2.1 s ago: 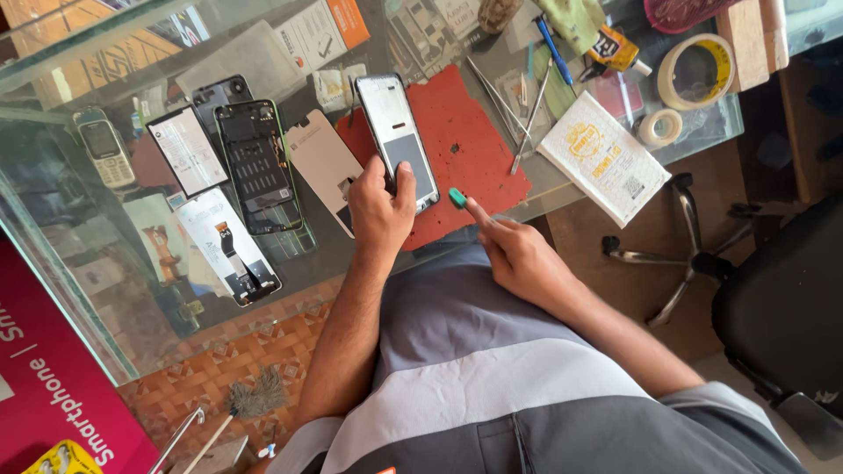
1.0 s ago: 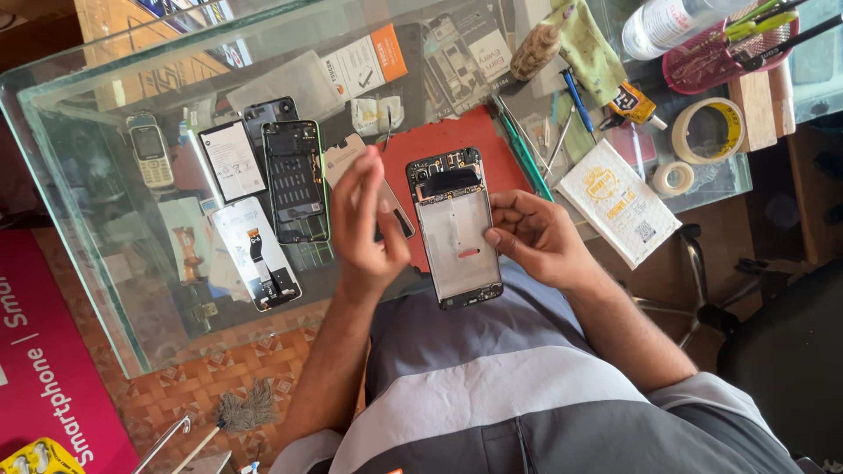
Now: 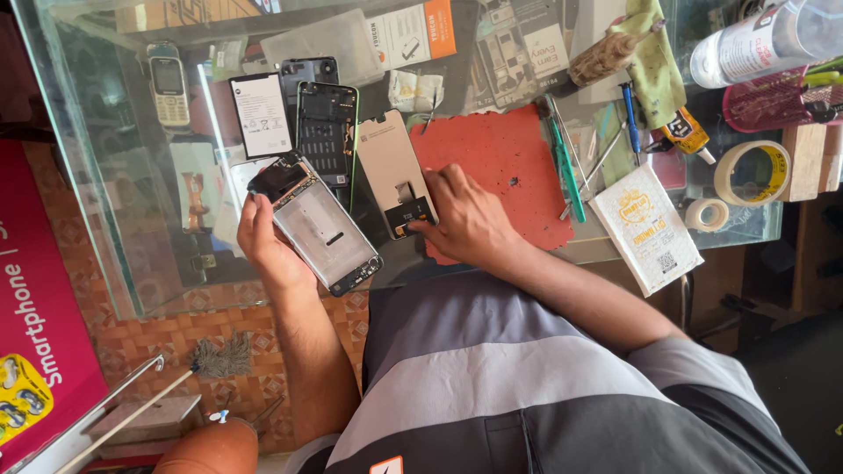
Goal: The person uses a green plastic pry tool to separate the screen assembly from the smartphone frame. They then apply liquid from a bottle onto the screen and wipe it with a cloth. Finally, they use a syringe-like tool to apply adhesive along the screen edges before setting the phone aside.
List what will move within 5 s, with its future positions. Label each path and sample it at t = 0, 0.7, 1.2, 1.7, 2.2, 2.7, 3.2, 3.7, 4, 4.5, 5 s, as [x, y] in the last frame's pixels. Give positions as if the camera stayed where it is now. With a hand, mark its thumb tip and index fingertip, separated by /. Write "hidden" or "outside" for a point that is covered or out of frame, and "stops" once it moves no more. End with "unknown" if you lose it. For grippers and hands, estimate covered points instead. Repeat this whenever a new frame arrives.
smartphone chassis with silver plate: [315, 224] [458, 196] [471, 189] [471, 195] [472, 195] [475, 193] [479, 185] [492, 179] [485, 178] [483, 174] [442, 153]
left hand: [259, 197]/[267, 172] [398, 195]/[372, 163] [404, 176]/[386, 156] [384, 160]/[383, 156] [391, 185]/[394, 145] [429, 184]/[404, 141] [435, 182]/[405, 133] [432, 204]/[416, 162] [429, 207]/[409, 144] [427, 203]/[406, 132] [348, 216]/[299, 194]
right hand: [415, 225]/[428, 175] [466, 182]/[463, 168] [477, 173]/[475, 157] [474, 181]/[473, 167] [476, 183]/[475, 171] [476, 180]/[479, 169] [481, 173]/[492, 167] [498, 163]/[497, 147] [492, 163]/[490, 147] [488, 158]/[487, 143] [452, 137]/[455, 108]

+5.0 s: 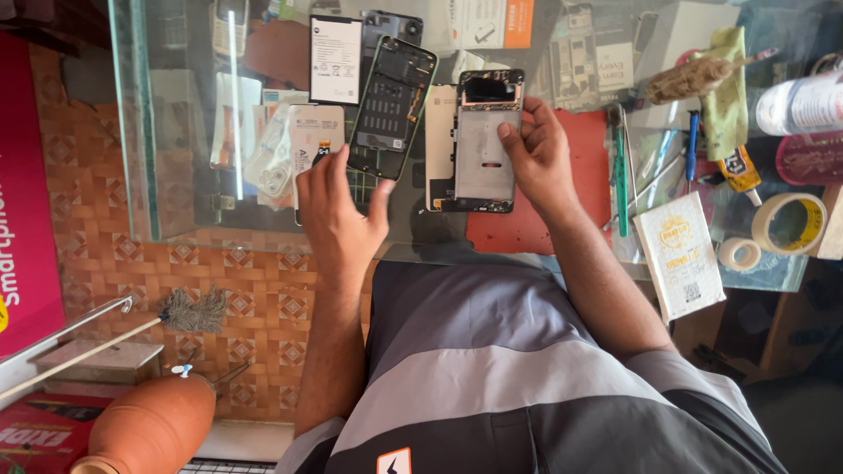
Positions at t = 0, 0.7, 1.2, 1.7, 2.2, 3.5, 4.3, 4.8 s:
smartphone chassis with silver plate: [487, 141] [444, 156] [455, 157] [454, 159] [471, 164] [452, 162] [451, 157] [443, 150]
hollow green-edged phone frame: [391, 108] [391, 108] [391, 108] [391, 108] [390, 105] [330, 118] [374, 108] [426, 105]
left hand: [386, 180]/[345, 146] [405, 168]/[343, 120] [321, 134]/[277, 106] [363, 69]/[303, 37] [426, 120]/[373, 64] [289, 128]/[335, 81] [327, 110]/[385, 76] [371, 104]/[427, 75]
right hand: [502, 126]/[509, 99] [464, 149]/[472, 114] [474, 142]/[486, 109] [473, 142]/[480, 113] [499, 142]/[499, 124] [475, 145]/[480, 116] [470, 151]/[484, 119] [468, 177]/[467, 152]

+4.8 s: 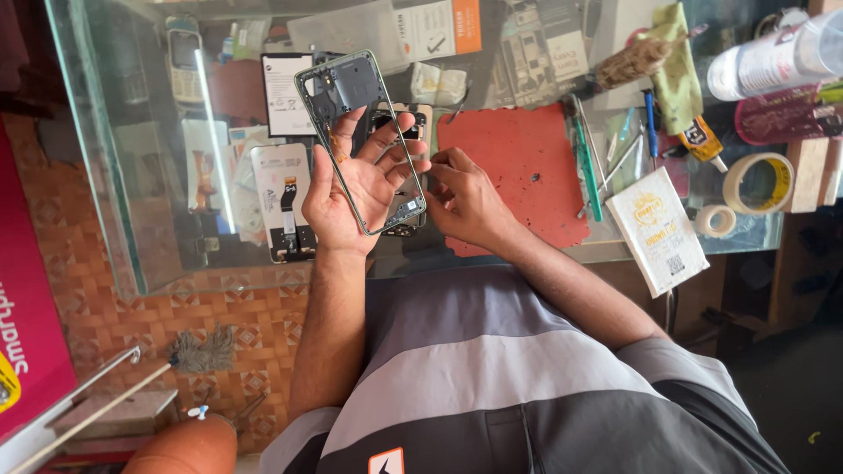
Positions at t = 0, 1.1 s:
green plastic pry tool: [589, 174] [584, 152]
hollow green-edged phone frame: [362, 142] [252, 178]
left hand: [312, 147]/[363, 109] [296, 172]/[215, 160]
right hand: [427, 195]/[423, 171] [578, 146]/[585, 139]

